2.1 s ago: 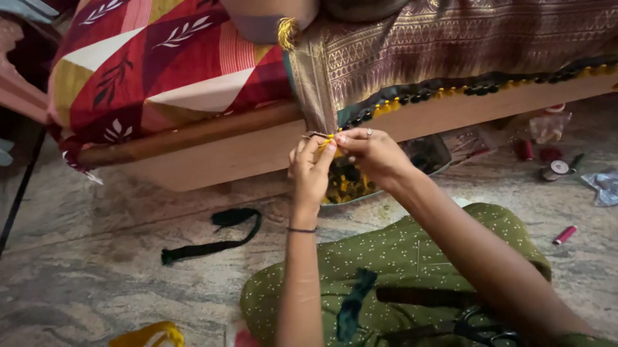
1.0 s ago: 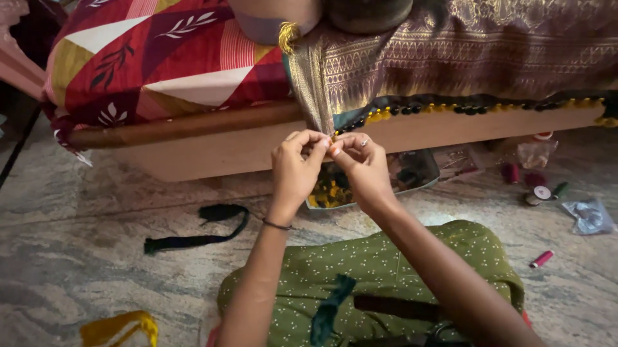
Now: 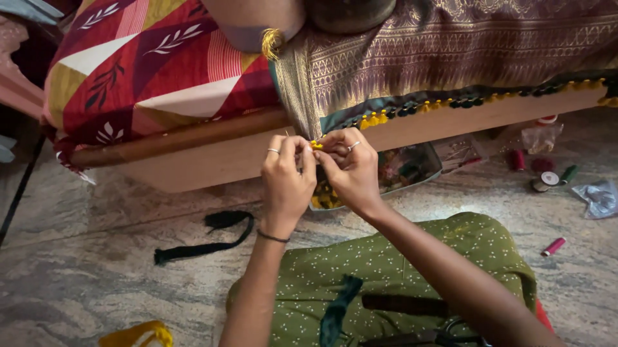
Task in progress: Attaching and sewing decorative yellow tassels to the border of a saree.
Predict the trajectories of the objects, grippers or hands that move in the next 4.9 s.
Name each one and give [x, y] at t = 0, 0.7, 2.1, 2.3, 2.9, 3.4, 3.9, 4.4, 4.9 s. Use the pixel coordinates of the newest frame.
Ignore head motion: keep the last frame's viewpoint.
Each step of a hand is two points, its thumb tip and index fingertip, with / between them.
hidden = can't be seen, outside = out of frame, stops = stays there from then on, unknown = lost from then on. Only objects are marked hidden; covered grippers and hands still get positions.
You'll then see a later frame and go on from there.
maroon and gold saree: [425, 60] [419, 63] [413, 57] [410, 56] [453, 48] [469, 61] [484, 64] [475, 58] [457, 68]
yellow tassel: [316, 146] [311, 149] [314, 147] [315, 148] [320, 154] [319, 162] [324, 163] [319, 170] [319, 172]
left hand: [306, 147]/[305, 145] [306, 145]/[307, 150] [309, 150]/[313, 156] [306, 152]/[310, 154] [302, 163]/[309, 162] [301, 169]/[303, 167] [309, 167]/[309, 165] [300, 174]/[296, 173] [314, 185]/[312, 174]
right hand: [318, 151]/[325, 143] [318, 151]/[317, 147] [322, 151]/[319, 149] [326, 148]/[324, 148] [335, 167]/[332, 155] [340, 178]/[344, 173] [346, 175]/[350, 169] [338, 181]/[339, 176] [330, 176]/[331, 172]

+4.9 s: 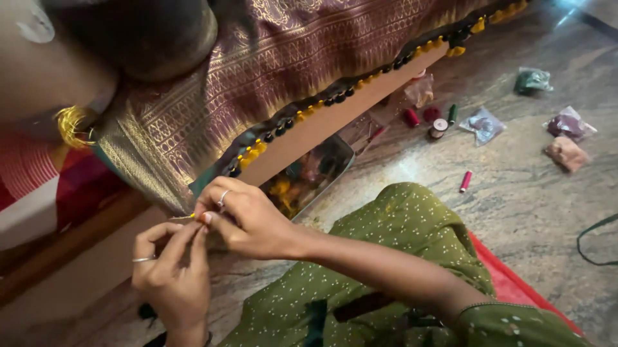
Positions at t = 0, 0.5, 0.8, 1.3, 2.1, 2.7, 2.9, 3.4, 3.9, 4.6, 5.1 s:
maroon and gold saree: [280, 63] [278, 62] [280, 71] [269, 86] [268, 90] [255, 95] [248, 95] [243, 95] [225, 101] [237, 95] [262, 69]
black-handled scissors: [410, 323] [410, 323] [410, 323] [410, 323] [410, 323] [410, 323] [410, 323] [422, 300] [311, 224] [301, 229] [305, 221]
yellow tassel: [196, 216] [193, 211] [192, 209] [189, 204] [223, 202] [226, 195] [208, 194] [209, 197] [199, 184] stops
left hand: [201, 230]/[192, 220] [168, 222]/[168, 223] [168, 223]/[161, 220] [181, 209]/[181, 209] [193, 191]/[215, 200] [196, 205]/[208, 192] [218, 194]/[204, 198] [197, 209]/[197, 209] [184, 198]/[190, 194] [196, 207]/[197, 207] [181, 189]/[184, 185]
right hand: [206, 216]/[206, 212] [188, 220]/[175, 207] [183, 224]/[180, 208] [199, 206]/[195, 201] [220, 176]/[219, 176] [291, 227]/[290, 222] [389, 277]/[387, 269] [443, 297]/[432, 283] [347, 244]/[356, 242] [330, 244]/[345, 238] [346, 227]/[360, 220]

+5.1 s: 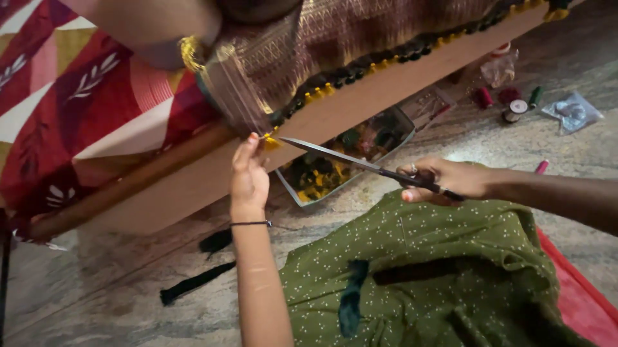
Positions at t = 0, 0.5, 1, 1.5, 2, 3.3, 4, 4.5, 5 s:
maroon and gold saree: [338, 34] [357, 21] [358, 29] [356, 29] [350, 39] [350, 39] [338, 37] [339, 31] [341, 32]
black-handled scissors: [379, 171] [357, 137] [342, 129] [338, 132] [361, 152] hidden [433, 296] stops
yellow tassel: [268, 142] [278, 144] [279, 145] [283, 145] [280, 138] [252, 142] [260, 141] stops
left hand: [250, 141]/[253, 138] [280, 150]/[293, 148] [282, 156]/[295, 155] [286, 155]/[296, 153] [284, 160]/[293, 154] [238, 158]/[246, 140] [265, 142]/[268, 137] [253, 143]/[261, 139] [268, 143]/[266, 141]
right hand: [402, 197]/[417, 194] [403, 170]/[419, 142] [389, 155]/[388, 133] [389, 158]/[396, 135] [400, 178]/[419, 167] [325, 221]/[322, 208] [280, 135]/[286, 128] [300, 122]/[306, 117] [322, 100]/[317, 102]

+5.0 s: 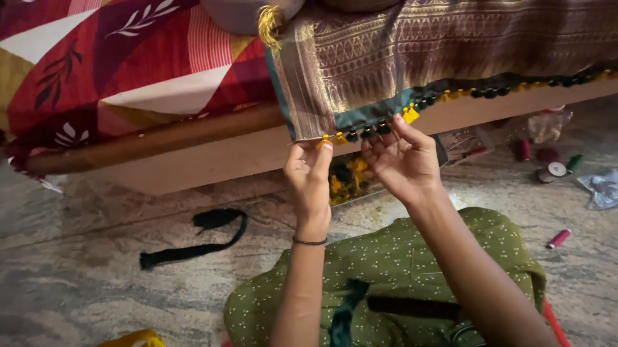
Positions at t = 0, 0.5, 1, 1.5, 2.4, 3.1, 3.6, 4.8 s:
maroon and gold saree: [425, 48] [432, 48] [413, 68] [420, 70] [433, 63] [449, 72] [474, 73] [476, 55]
yellow tassel: [324, 143] [327, 142] [324, 144] [329, 147] [350, 132] [337, 129] stops
left hand: [325, 144]/[323, 141] [327, 140]/[332, 136] [312, 141]/[317, 134] [344, 145]/[346, 140] [336, 126]/[358, 104] [362, 103]/[364, 93] [477, 104]/[509, 108] [517, 96]/[547, 99]
right hand: [399, 116]/[392, 116] [417, 109]/[409, 110] [397, 115]/[394, 121] [360, 141]/[372, 134] [496, 96]/[449, 91] [598, 87]/[552, 68] [614, 112]/[587, 124] outside/[611, 102]

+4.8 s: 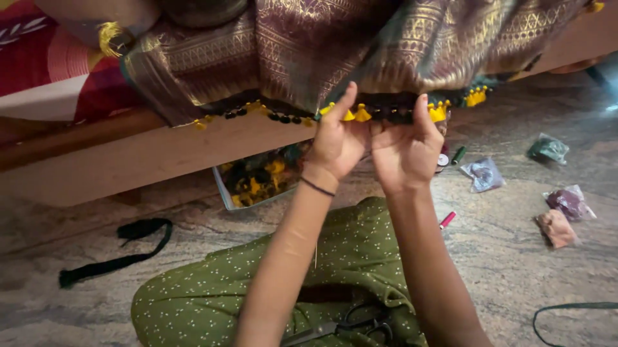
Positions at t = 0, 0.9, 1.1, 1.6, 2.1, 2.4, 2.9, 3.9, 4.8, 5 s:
maroon and gold saree: [352, 53] [358, 33] [362, 42] [370, 38] [359, 34] [360, 37] [345, 52] [333, 46] [330, 57] [333, 61]
left hand: [349, 85]/[376, 87] [253, 76]/[304, 55] [337, 90]/[363, 116] [379, 70]/[391, 74] [298, 75]/[324, 69] [269, 79]/[293, 70] [409, 95]/[436, 101] [340, 62]/[374, 43] [368, 78]/[416, 69] [379, 83]/[431, 78]
right hand: [428, 97]/[407, 86] [523, 80]/[495, 69] [491, 84]/[480, 76] [433, 102]/[428, 89] [516, 92]/[477, 72] [543, 94]/[496, 62] [448, 86]/[439, 82] [475, 91]/[467, 92] [487, 122]/[437, 103] [490, 108]/[455, 89]

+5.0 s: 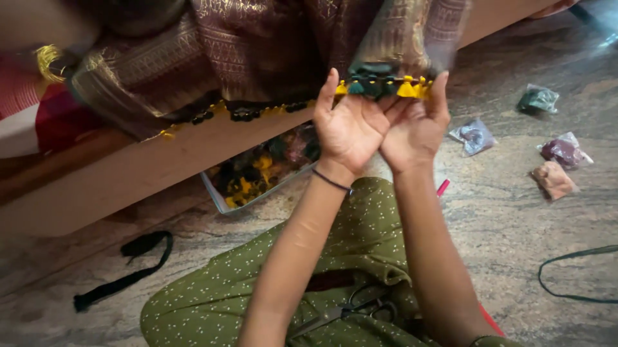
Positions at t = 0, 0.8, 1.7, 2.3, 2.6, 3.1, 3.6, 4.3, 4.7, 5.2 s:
maroon and gold saree: [280, 58] [296, 52] [292, 50] [306, 52] [297, 53] [307, 46] [306, 48] [286, 57] [294, 45] [284, 43]
left hand: [328, 72]/[381, 58] [300, 75]/[334, 71] [304, 79]/[341, 70] [296, 82]/[326, 91] [301, 79]/[337, 71] [273, 85]/[320, 68] [277, 86]/[311, 72] [317, 87]/[344, 77] [299, 83]/[319, 75] [308, 76]/[337, 63]
right hand: [446, 77]/[409, 64] [518, 66]/[502, 53] [480, 62]/[458, 47] [514, 74]/[499, 63] [432, 85]/[403, 81] [471, 63]/[451, 61] [523, 70]/[502, 58] [441, 71]/[419, 68] [509, 71]/[476, 66] [424, 65]/[401, 64]

